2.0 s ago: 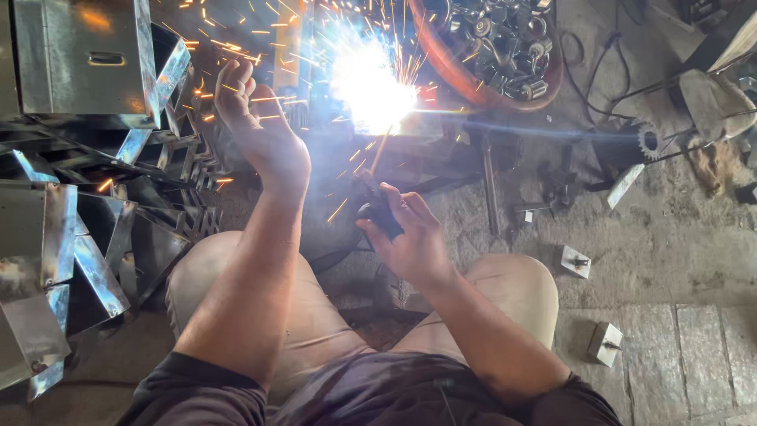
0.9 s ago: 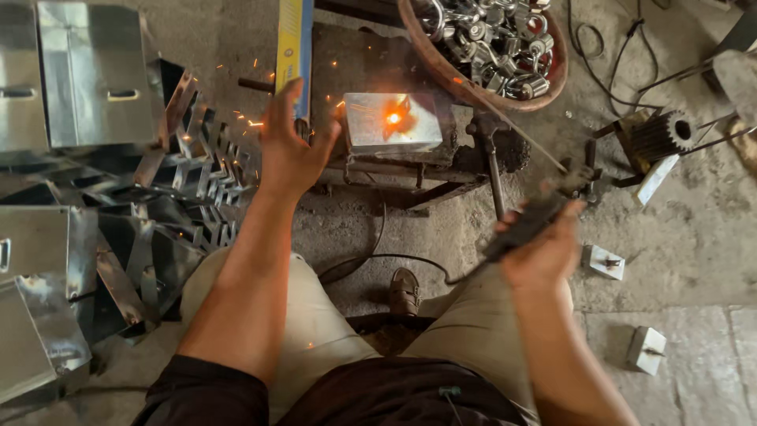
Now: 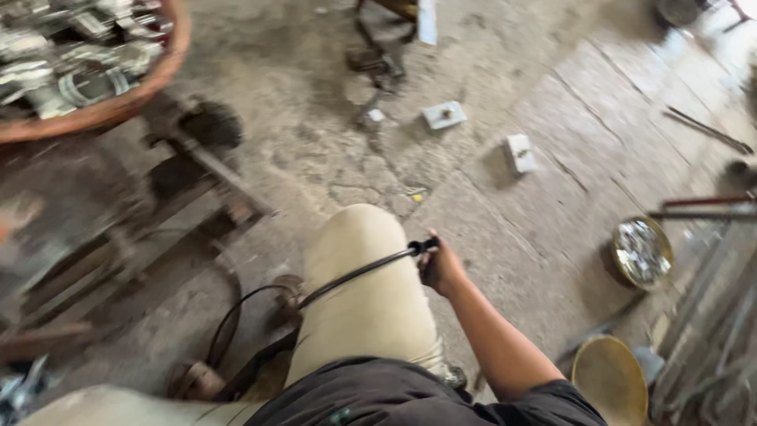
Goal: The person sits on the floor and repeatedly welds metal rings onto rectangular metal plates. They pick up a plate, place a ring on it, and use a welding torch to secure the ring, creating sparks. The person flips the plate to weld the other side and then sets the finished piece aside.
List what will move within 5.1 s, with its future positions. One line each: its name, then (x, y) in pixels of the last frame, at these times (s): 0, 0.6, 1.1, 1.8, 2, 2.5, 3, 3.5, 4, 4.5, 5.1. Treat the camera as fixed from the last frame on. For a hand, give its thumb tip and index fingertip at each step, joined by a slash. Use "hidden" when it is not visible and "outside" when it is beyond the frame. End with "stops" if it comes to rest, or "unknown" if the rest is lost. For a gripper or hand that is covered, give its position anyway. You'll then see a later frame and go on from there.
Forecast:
metal plate with welded ring: (307, 139) (423, 108) (458, 185) stops
slotted rectangular metal plate: hidden hidden hidden outside outside outside outside (98, 275) (120, 262) (139, 262) (85, 297)
metal ring with mounting tab: hidden hidden hidden hidden hidden hidden hidden hidden hidden (5, 65) (73, 224)
left hand: (127, 211)/(35, 142) (420, 173)/(411, 81) (64, 290)/(24, 265) outside outside outside (1, 396)/outside (72, 293)/(65, 291) (81, 132)/(67, 135) (52, 94)/(30, 92) (26, 217)/(47, 216)
right hand: (434, 233)/(431, 256) (424, 234)/(429, 254) (441, 181)/(439, 199) (196, 266)/(202, 260) (194, 267)/(200, 263) (191, 274)/(195, 267) (185, 255)/(186, 250) (198, 250)/(198, 239) (185, 257)/(187, 243) (191, 245)/(190, 234) (175, 258)/(174, 204)

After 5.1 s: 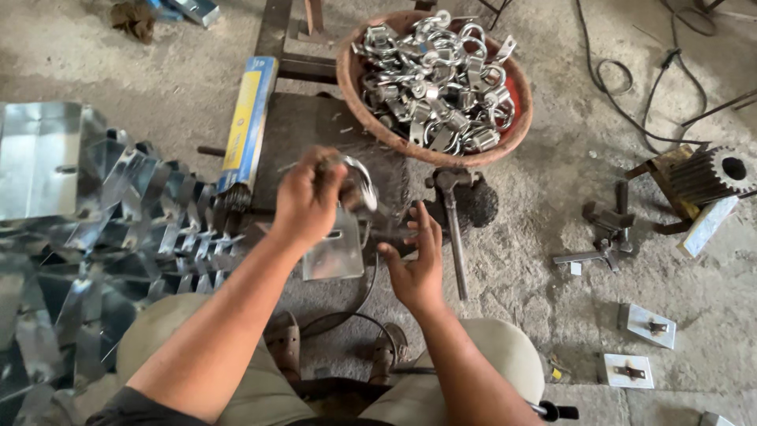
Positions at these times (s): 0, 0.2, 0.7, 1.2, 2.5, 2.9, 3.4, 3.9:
slotted rectangular metal plate: (334, 246) (334, 246) (334, 246) (334, 246) (340, 213) (340, 214) (331, 172) (338, 192)
metal ring with mounting tab: (355, 185) (363, 235) (336, 210) (341, 204) (341, 194) (340, 196) (338, 163) (341, 183)
metal-handled hammer: (453, 222) (453, 222) (450, 208) (451, 212) (505, 360) (377, 258) (458, 223) (455, 202)
left hand: (341, 165)/(346, 169) (360, 208)/(361, 214) (337, 185)/(334, 187) (345, 179)/(336, 180) (334, 173)/(329, 160) (330, 175)/(326, 166) (342, 219)/(342, 212) (341, 177)/(341, 164)
right hand: (381, 246)/(411, 211) (385, 258)/(379, 250) (437, 242)/(459, 216) (459, 255)/(473, 237) (466, 318)/(473, 306) (414, 287)/(427, 270) (480, 263)/(489, 240) (486, 266)/(502, 249)

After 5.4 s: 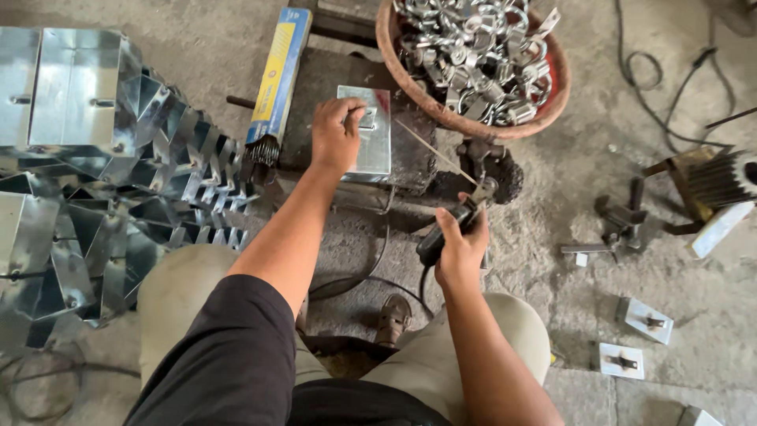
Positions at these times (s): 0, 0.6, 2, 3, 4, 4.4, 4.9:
welding electrode holder: (454, 224) (455, 210) (454, 205) (451, 207) (448, 204) (467, 203) (475, 210)
left hand: (359, 110)/(361, 106) (364, 106)/(365, 102) (361, 103)/(361, 97) (368, 107)/(367, 102) (357, 100)/(356, 92) (364, 103)/(360, 100) (351, 112)/(332, 99)
right hand: (443, 209)/(460, 194) (433, 211)/(459, 196) (431, 212)/(452, 195) (427, 212)/(451, 194) (423, 210)/(446, 189) (451, 201)/(467, 187) (466, 198)/(475, 185)

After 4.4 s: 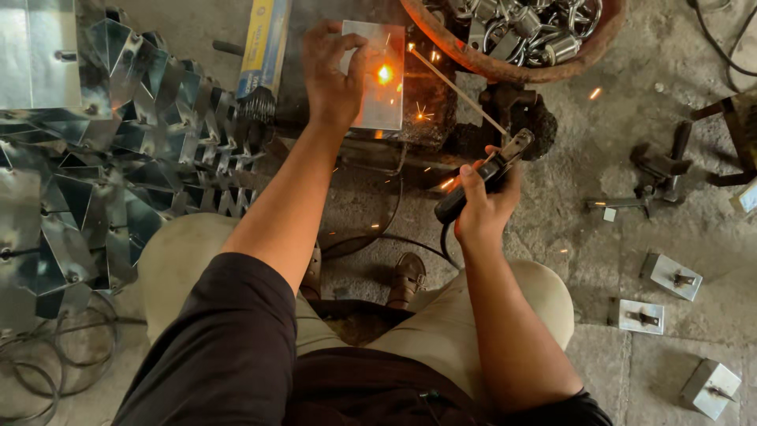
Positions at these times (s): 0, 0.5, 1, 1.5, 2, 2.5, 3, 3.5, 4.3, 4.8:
welding electrode holder: (483, 178) (493, 185) (485, 195) (492, 194) (495, 199) (612, 324) (555, 372) stops
slotted rectangular metal plate: (374, 77) (374, 77) (361, 82) (338, 78) (338, 75) (312, 65) (320, 110) (333, 105) (313, 105) (310, 99)
metal ring with mounting tab: (373, 65) (373, 63) (363, 57) (334, 91) (339, 88) (333, 85) (344, 87) (350, 94) (356, 102) (353, 95)
metal-handled hammer: (506, 128) (506, 128) (506, 128) (506, 128) (506, 128) (506, 128) (506, 128) (493, 147) (388, 83) (433, 134)
left hand: (365, 51)/(361, 47) (349, 63)/(326, 47) (397, 126)/(332, 83) (289, 120)/(361, 120) (301, 119)/(369, 114) (299, 116)/(364, 106) (323, 112)/(330, 12) (317, 126)/(343, 16) (315, 124)/(328, 3) (318, 118)/outside
right hand: (467, 168)/(487, 150) (485, 164)/(497, 147) (480, 162)/(493, 148) (490, 160)/(501, 145) (496, 164)/(502, 149) (648, 296)/(623, 281) (582, 310)/(597, 317) (477, 175)/(487, 156) (401, 146)/(419, 98) (439, 186)/(457, 146)

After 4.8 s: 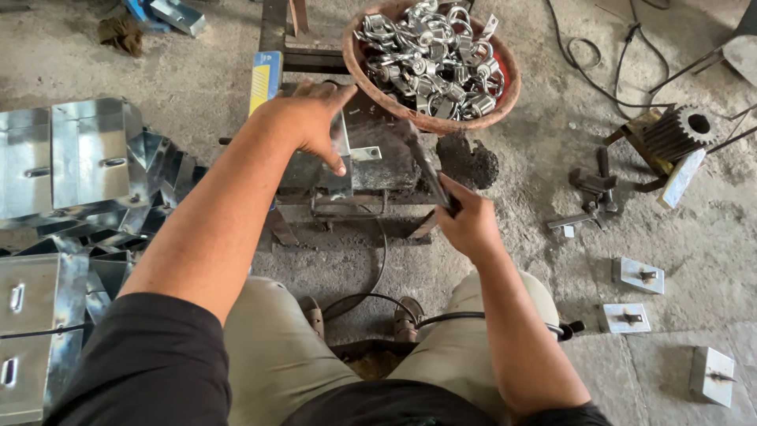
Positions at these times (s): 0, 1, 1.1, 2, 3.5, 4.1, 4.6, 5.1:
welding electrode holder: (571, 329) (571, 329) (571, 329) (541, 233) (443, 217) stops
slotted rectangular metal plate: (338, 151) (335, 146) (339, 144) (357, 171) (360, 166) stops
metal ring with mounting tab: (358, 154) (335, 162) (337, 160) (361, 167) hidden hidden hidden hidden
metal-handled hammer: (426, 166) (468, 181) stops
left hand: (335, 175)/(357, 82) (303, 183)/(355, 175) (300, 181)/(356, 172) (317, 205)/(308, 154) stops
right hand: (439, 208)/(444, 175) (548, 251)/(568, 235) (580, 291)/(608, 280) (566, 212)/(545, 205) (425, 228)/(440, 207) stops

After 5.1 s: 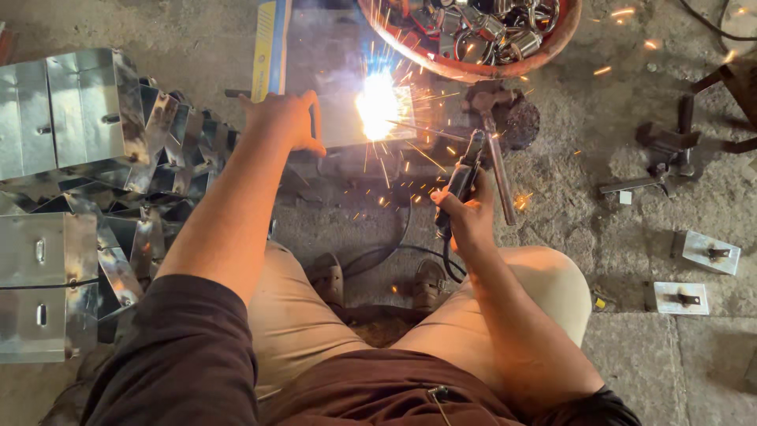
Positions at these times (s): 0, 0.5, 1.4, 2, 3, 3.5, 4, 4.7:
welding electrode holder: (462, 180) (439, 191) (297, 187) stops
left hand: (321, 159)/(305, 106) (319, 126)/(288, 88) (199, 121)/(219, 110) (193, 116)/(207, 103) (198, 120)/(215, 113) (206, 120)/(216, 107) (210, 121)/(221, 109) (209, 119)/(223, 107)
right hand: (438, 197)/(457, 171) (428, 202)/(436, 187) (307, 211)/(321, 165) (306, 201)/(308, 162) (311, 201)/(316, 157) stops

